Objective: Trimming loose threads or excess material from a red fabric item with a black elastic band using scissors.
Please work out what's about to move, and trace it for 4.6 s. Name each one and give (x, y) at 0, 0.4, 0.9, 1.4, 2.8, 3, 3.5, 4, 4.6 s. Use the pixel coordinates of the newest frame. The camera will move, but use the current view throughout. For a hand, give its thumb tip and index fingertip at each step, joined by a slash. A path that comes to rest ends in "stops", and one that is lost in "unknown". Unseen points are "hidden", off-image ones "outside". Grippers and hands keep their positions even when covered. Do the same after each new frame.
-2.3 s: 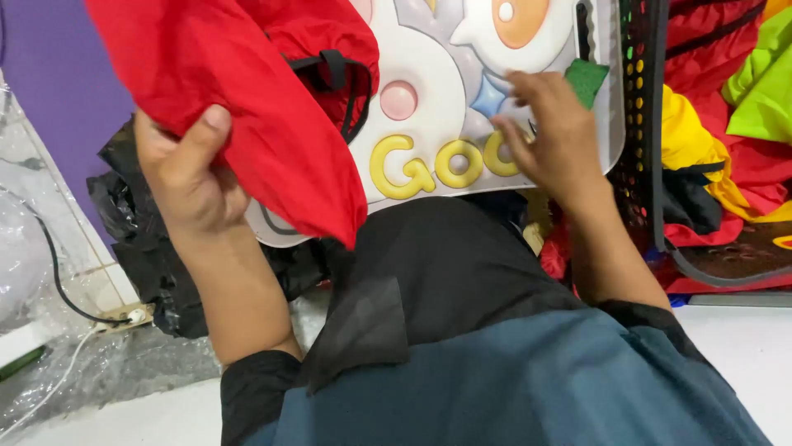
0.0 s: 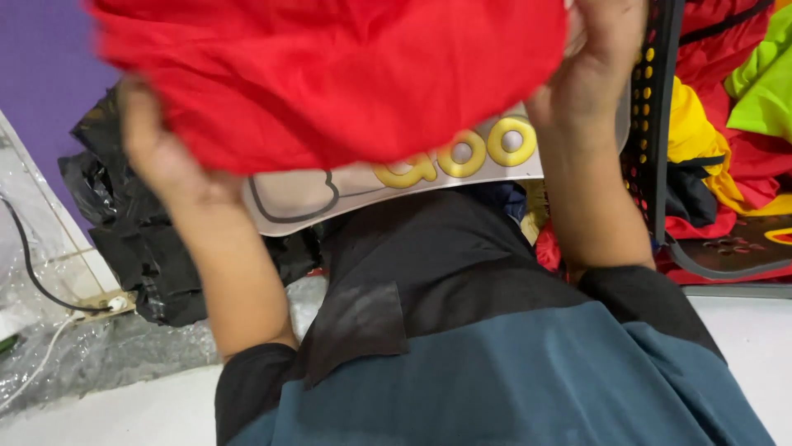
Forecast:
red fabric cover with black elastic band: (334, 74) (370, 86) (321, 84) (334, 133) (372, 120) (354, 129) (363, 108) (370, 104) (375, 77)
left hand: (155, 91)/(163, 59) (246, 138)/(234, 112) (372, 172)/(361, 174) (363, 303)/(313, 300) (246, 163)/(264, 163) (246, 153)/(259, 156) (270, 132)/(270, 162) (298, 137)/(303, 138) (394, 132)/(391, 117)
right hand: (566, 2)/outside (518, 72)/(514, 32) (411, 197)/(385, 174) (398, 158)/(389, 146) (450, 104)/(446, 107) (406, 83)/(408, 88) (460, 48)/(468, 71) (453, 85)/(445, 86) (427, 92)/(436, 83)

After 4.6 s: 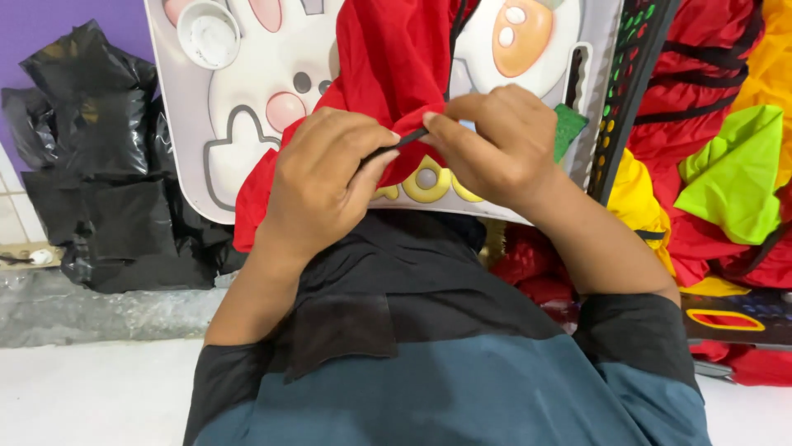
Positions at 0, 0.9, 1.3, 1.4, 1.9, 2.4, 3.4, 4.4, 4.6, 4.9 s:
red fabric cover with black elastic band: (377, 93) (380, 93) (384, 102) (384, 100) (378, 97) (377, 95) (377, 84) (391, 86) (380, 84) (398, 75)
left hand: (387, 149)/(386, 135) (292, 133)/(291, 124) (276, 135)/(291, 148) (295, 143)/(298, 144) (358, 147)/(365, 149) (309, 129)/(313, 158) (349, 136)/(352, 134) (255, 151)/(290, 148) (234, 144)/(261, 154) (368, 156)/(349, 103)
right hand: (425, 117)/(434, 110) (463, 98)/(466, 104) (460, 99)/(464, 101) (454, 104)/(459, 105) (425, 129)/(443, 122) (457, 112)/(464, 132) (433, 123)/(431, 118) (486, 116)/(482, 130) (463, 128)/(462, 141) (447, 124)/(450, 135)

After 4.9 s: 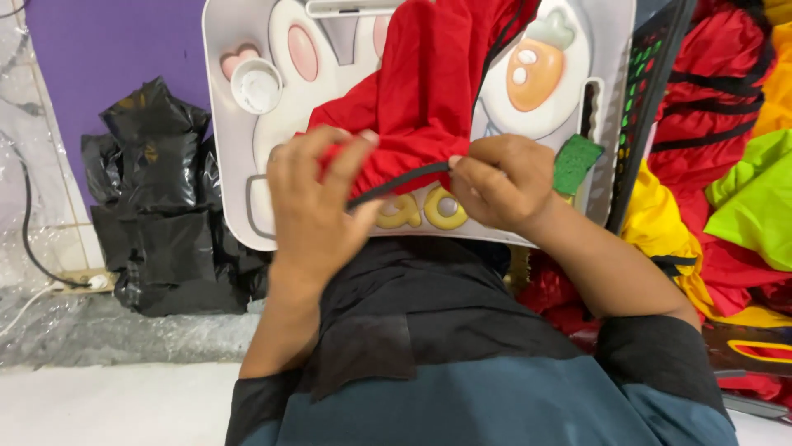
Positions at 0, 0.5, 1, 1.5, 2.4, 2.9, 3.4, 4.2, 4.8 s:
red fabric cover with black elastic band: (415, 111) (419, 122) (407, 117) (409, 122) (417, 96) (402, 109) (401, 101) stops
left hand: (386, 180)/(373, 133) (349, 154)/(352, 174) (350, 157)/(354, 151) (342, 166)/(350, 158) (383, 169)/(384, 176) (389, 170)/(390, 178) (389, 176)/(392, 184) (390, 172)/(393, 186) (380, 171)/(385, 187)
right hand: (457, 154)/(459, 163) (482, 134)/(483, 147) (463, 139)/(461, 136) (456, 148)/(450, 147) (441, 220)/(464, 205) (444, 231)/(467, 204) (437, 167)/(443, 180) (436, 226)/(443, 226) (438, 163)/(435, 161)

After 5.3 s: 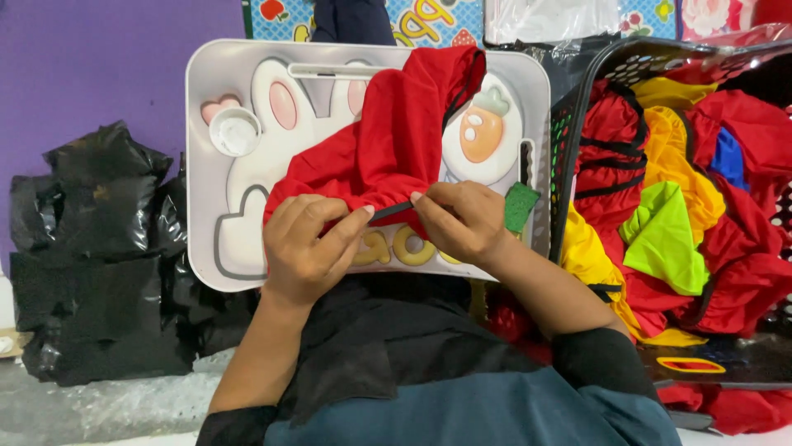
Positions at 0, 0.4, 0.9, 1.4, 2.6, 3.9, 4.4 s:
left hand: (357, 204)/(367, 212) (324, 190)/(331, 204) (368, 201)/(378, 200) (302, 187)/(321, 193) (345, 199)/(345, 180) (340, 188)/(340, 192) (329, 179)/(342, 201)
right hand: (420, 192)/(418, 201) (435, 174)/(436, 185) (414, 191)/(407, 190) (428, 170)/(424, 171) (444, 168)/(438, 169) (418, 185)/(414, 183) (432, 174)/(424, 176)

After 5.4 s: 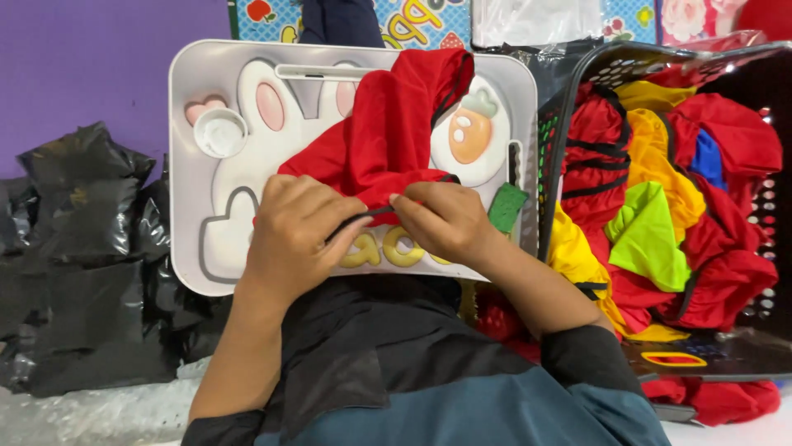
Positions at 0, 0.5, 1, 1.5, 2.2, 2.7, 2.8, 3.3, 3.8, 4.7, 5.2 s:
red fabric cover with black elastic band: (377, 139) (384, 136) (372, 162) (358, 180) (358, 189) (363, 171) (362, 172) (365, 174) (357, 179) (350, 175) (356, 175)
left hand: (366, 211)/(364, 205) (345, 198)/(359, 201) (263, 193)/(284, 207) (326, 204)/(329, 190) (284, 178)/(290, 191) (330, 198)/(328, 196) (338, 201)/(339, 199) (340, 204)/(344, 204) (309, 187)/(309, 209) (317, 207)/(327, 222) (308, 202)/(329, 229)
right hand: (398, 196)/(396, 201) (408, 192)/(407, 196) (430, 186)/(422, 187) (411, 196)/(409, 185) (431, 169)/(431, 172) (407, 185)/(407, 178) (398, 191)/(401, 172) (419, 183)/(419, 192) (451, 170)/(460, 187) (408, 201)/(412, 202) (422, 194)/(417, 204)

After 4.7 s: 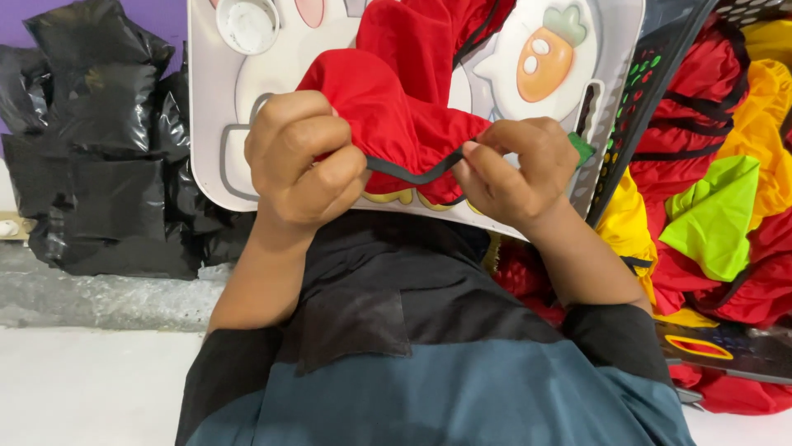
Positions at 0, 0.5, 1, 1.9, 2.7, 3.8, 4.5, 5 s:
red fabric cover with black elastic band: (402, 99) (410, 99) (411, 101) (413, 102) (410, 113) (423, 98) (409, 102) (414, 105)
left hand: (359, 136)/(366, 156) (349, 128)/(368, 165) (342, 116)/(330, 159) (371, 120)/(371, 109) (346, 123)/(350, 124) (364, 111)/(362, 123) (342, 108)/(338, 121) (360, 112)/(311, 51)
right hand: (466, 142)/(470, 145) (483, 135)/(474, 147) (516, 121)/(511, 133) (485, 121)/(494, 117) (493, 116)/(495, 112) (497, 116)/(498, 131) (527, 122)/(537, 131) (538, 107)/(563, 116)

